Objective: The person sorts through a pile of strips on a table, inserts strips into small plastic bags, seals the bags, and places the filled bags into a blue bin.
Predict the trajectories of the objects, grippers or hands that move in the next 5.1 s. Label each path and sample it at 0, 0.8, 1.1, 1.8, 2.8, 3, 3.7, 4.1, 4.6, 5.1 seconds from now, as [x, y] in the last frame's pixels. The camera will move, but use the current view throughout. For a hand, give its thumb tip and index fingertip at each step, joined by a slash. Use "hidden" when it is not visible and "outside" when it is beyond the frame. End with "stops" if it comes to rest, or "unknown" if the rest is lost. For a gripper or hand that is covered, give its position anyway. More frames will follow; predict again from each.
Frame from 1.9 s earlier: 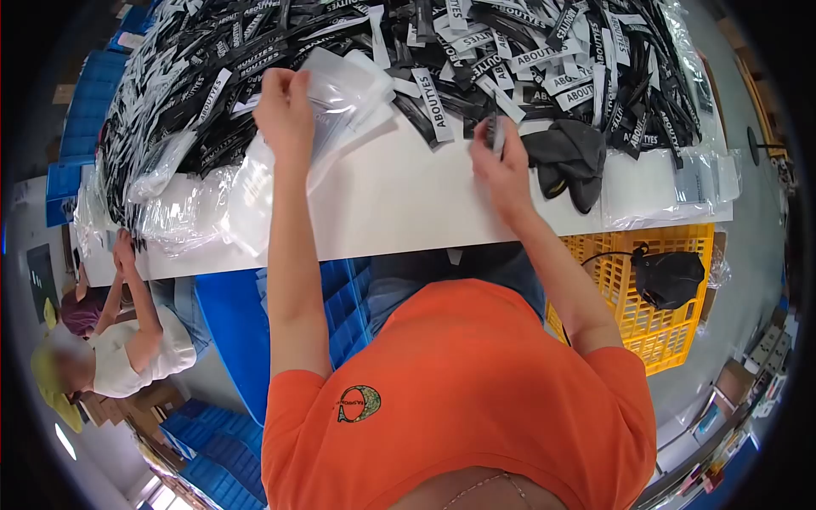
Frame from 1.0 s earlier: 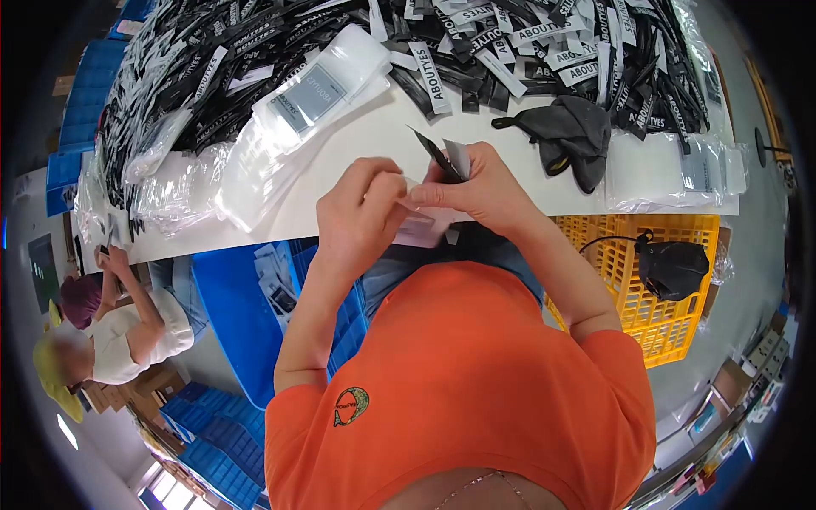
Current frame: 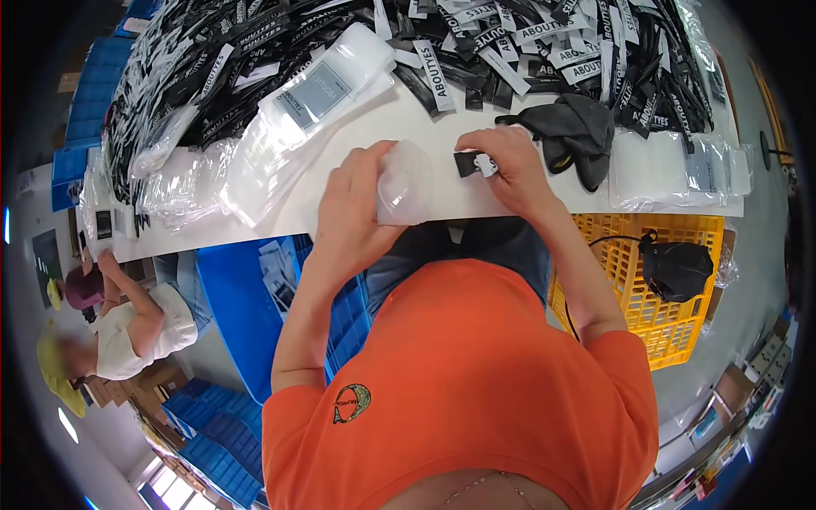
frosted plastic bag with gray label: [398, 187] [424, 180] [428, 186] [442, 174] [425, 188] [421, 200] [423, 197] [405, 214] stops
pair of black and white printed strips: [477, 163] [471, 165] [476, 169] [456, 140] [422, 198] [419, 209] [433, 205] [415, 212] stops
left hand: [407, 200]/[396, 146] [445, 201]/[422, 130] [445, 210]/[431, 137] [461, 195]/[437, 119] [408, 141]/[411, 142] [400, 146]/[402, 147] [415, 161]/[415, 159] [361, 162]/[375, 151] [370, 169]/[375, 161] [352, 176]/[364, 164]
right hand: [484, 158]/[465, 143] [452, 152]/[457, 146] [465, 156]/[474, 147] [451, 89]/[451, 82] [468, 135]/[451, 102] [456, 151]/[433, 123] [428, 158]/[435, 159] [412, 150]/[406, 162] [403, 162]/[399, 155] [397, 154]/[408, 166]

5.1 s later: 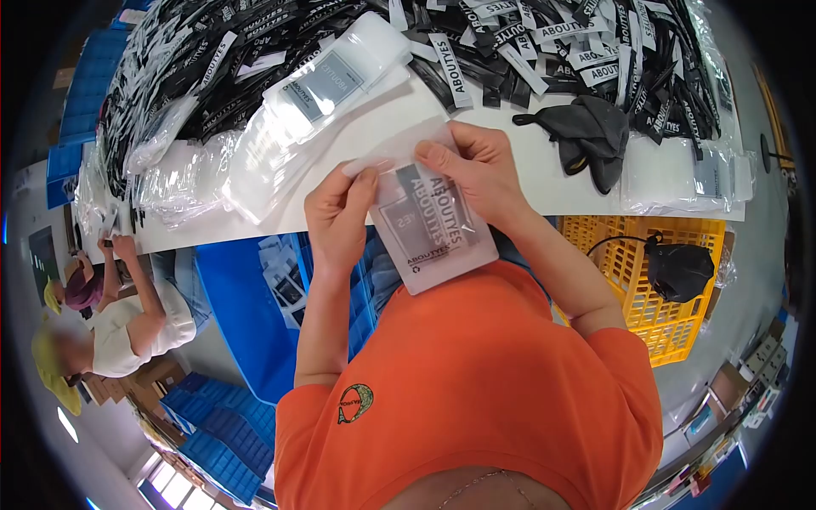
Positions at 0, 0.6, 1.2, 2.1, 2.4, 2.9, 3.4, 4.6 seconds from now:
frosted plastic bag with gray label: [333, 78] [333, 78] [337, 84] [404, 174] [448, 209] [414, 207] [421, 197] [452, 196]
pair of black and white printed strips: [444, 75] [445, 53] [504, 102] [481, 116] [490, 132] [498, 123] [496, 159] [447, 204]
left hand: [371, 174]/[382, 162] [315, 111]/[307, 89] [303, 34]/[299, 34] [394, 126]/[394, 119] [435, 178]/[429, 165] [414, 146]/[465, 147] [428, 218]/[424, 163] [436, 148]/[436, 143]
right hand: [419, 153]/[429, 165] [464, 80]/[471, 71] [468, 97]/[461, 90] [445, 135]/[460, 137] [460, 154]/[462, 168] [474, 128]/[469, 143] [486, 170]/[473, 144] [487, 157]/[478, 141]

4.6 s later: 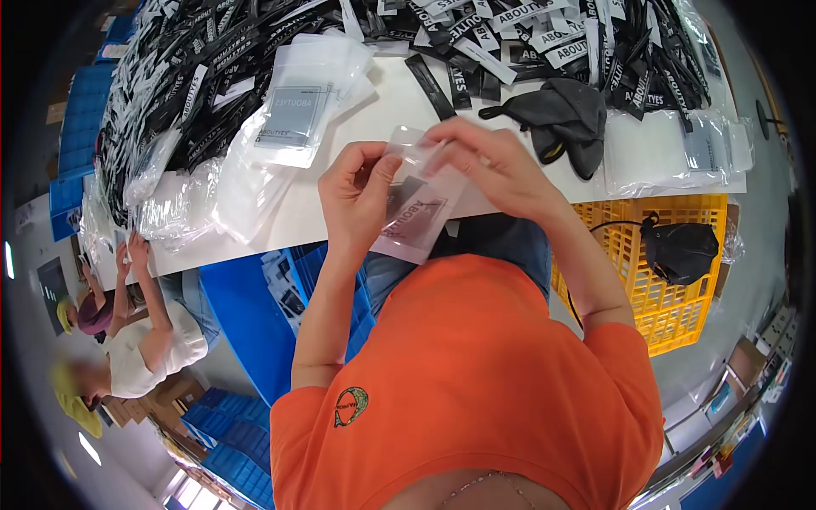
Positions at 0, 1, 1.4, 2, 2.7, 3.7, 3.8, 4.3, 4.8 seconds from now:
frosted plastic bag with gray label: [416, 201] [304, 282] hidden hidden hidden hidden hidden hidden hidden
pair of black and white printed strips: [411, 210] [301, 292] hidden hidden hidden hidden hidden hidden hidden
frosted plastic bag with gray label: [297, 107] [297, 107] [297, 107] [301, 102] [388, 207] [387, 199] [395, 208] [404, 184] [415, 204]
pair of black and white printed strips: hidden hidden hidden [469, 57] [431, 125] [449, 154] [445, 174] [404, 195] [418, 216]
left hand: [394, 156]/[394, 151] [271, 253]/[277, 229] [303, 161]/[301, 137] [269, 59]/[258, 66] [384, 174]/[389, 161] [408, 218]/[393, 170] [408, 224]/[395, 169] [429, 198]/[384, 135] [391, 162]/[391, 159]
right hand: [443, 159]/[432, 144] [421, 112]/[426, 106] [458, 53]/[480, 47] [471, 67]/[488, 54] [403, 168]/[416, 169] [474, 151]/[448, 137] [474, 152]/[453, 146] [451, 190]/[431, 141] [454, 146]/[438, 127]

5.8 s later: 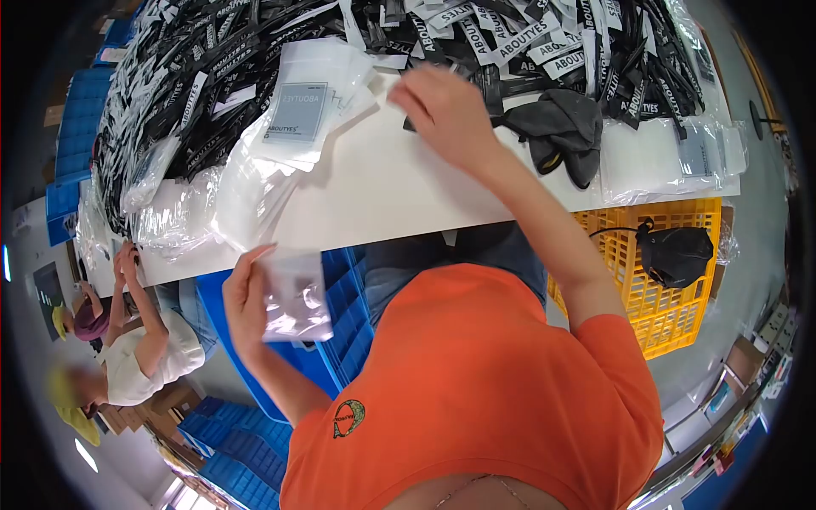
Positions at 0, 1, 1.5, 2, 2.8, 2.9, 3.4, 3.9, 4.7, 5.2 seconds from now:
frosted plastic bag with gray label: [300, 102] [300, 102] [300, 102] [311, 100] [369, 217] [384, 215] [397, 239] [422, 266] [399, 204] [414, 196]
pair of black and white printed strips: hidden [437, 160] [443, 122] [461, 141] [452, 150] [443, 154] [443, 162] [461, 137] [437, 176] [427, 196]
left hand: [262, 269]/[266, 245] [436, 143]/[436, 141] [401, 106]/[386, 79] [312, 77]/[279, 74] [344, 171]/[353, 159] [361, 180]/[365, 174] [399, 205]/[402, 201] [386, 166]/[404, 164] [398, 221]/[394, 159] [430, 206]/[399, 139]
right hand: [393, 102]/[404, 98] [465, 188]/[457, 177] [434, 159]/[420, 123] [439, 138]/[440, 126] [423, 149]/[412, 139] [418, 165]/[411, 160] [422, 196]/[431, 196] [429, 168]/[430, 164] [463, 162]/[443, 152] [438, 190]/[432, 167]

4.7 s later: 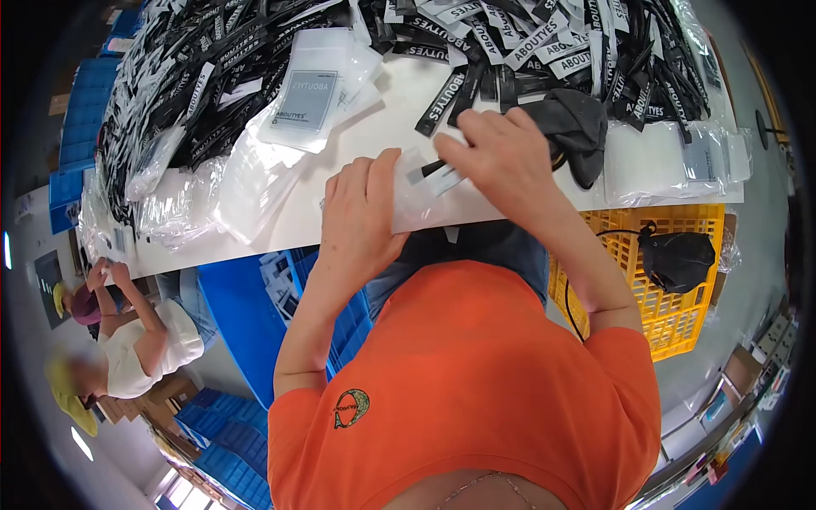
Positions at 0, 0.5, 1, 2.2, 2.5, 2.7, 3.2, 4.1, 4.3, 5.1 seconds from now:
frosted plastic bag with gray label: [402, 198] [417, 190] [413, 199] [288, 296] hidden hidden hidden hidden hidden hidden
pair of black and white printed strips: [441, 171] [430, 190] [410, 213] [285, 305] hidden hidden hidden hidden hidden hidden
stack of frosted plastic bags: [261, 172] [261, 172] [261, 172] [261, 172] [262, 153] [265, 157] [232, 168] [277, 141] [257, 170] [257, 170]
frosted plastic bag with gray label: [307, 91] [307, 91] [307, 91] [307, 91] [302, 97] [273, 149] [245, 162] [282, 133] [297, 118] [439, 174]
left hand: [401, 214]/[398, 152] [433, 201]/[404, 132] [395, 166]/[391, 162] [265, 270]/[268, 249] [269, 211]/[216, 174] [308, 218]/[239, 187] [286, 191]/[211, 207] [275, 194]/[283, 166] [305, 185]/[310, 151] [341, 170]/[317, 147]
right hand: [467, 158]/[448, 146] [441, 184]/[436, 161] [446, 172]/[436, 181] [390, 142]/[388, 123] [318, 80]/[304, 42] [313, 138]/[297, 94] [274, 153]/[248, 127] [518, 136]/[517, 110] [441, 102]/[432, 80] [445, 155]/[446, 142]

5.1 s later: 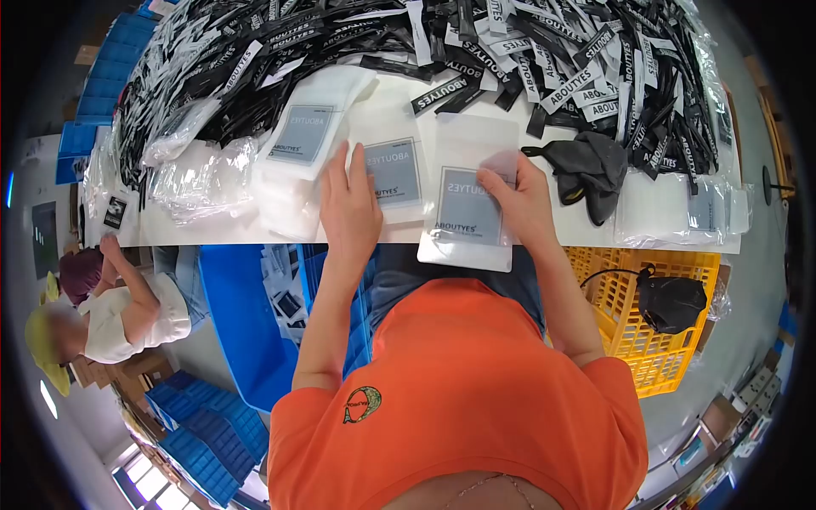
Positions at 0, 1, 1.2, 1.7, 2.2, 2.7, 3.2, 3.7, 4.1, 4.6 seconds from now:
frosted plastic bag with gray label: [469, 194] [464, 264] [470, 246] [402, 193] [411, 196] [405, 198] [422, 196] [428, 211] [430, 210] [438, 204]
frosted plastic bag with gray label: [390, 166] [400, 144] stops
black printed strip: hidden hidden hidden [496, 52] [480, 182] [405, 188] [417, 183] [414, 216] [417, 217] [427, 219]
white printed strip: hidden hidden hidden hidden [490, 116] [486, 108] [456, 175] [436, 210] [439, 222] [453, 221]
left hand: [378, 174]/[360, 147] [435, 178]/[446, 182] [417, 170]/[439, 166] [409, 198]/[392, 128] [413, 199]/[411, 149] [411, 203]/[399, 147] [424, 209]/[415, 144] [419, 175]/[418, 164] [411, 170]/[410, 166] [433, 177]/[434, 173]
right hand: [480, 177]/[482, 165] [465, 187]/[457, 184] [458, 164]/[455, 179] [496, 72]/[518, 67] [505, 180]/[498, 167] [492, 129]/[509, 120] [453, 183]/[456, 149] [461, 183]/[458, 163] [479, 156]/[469, 126] [456, 174]/[445, 173]

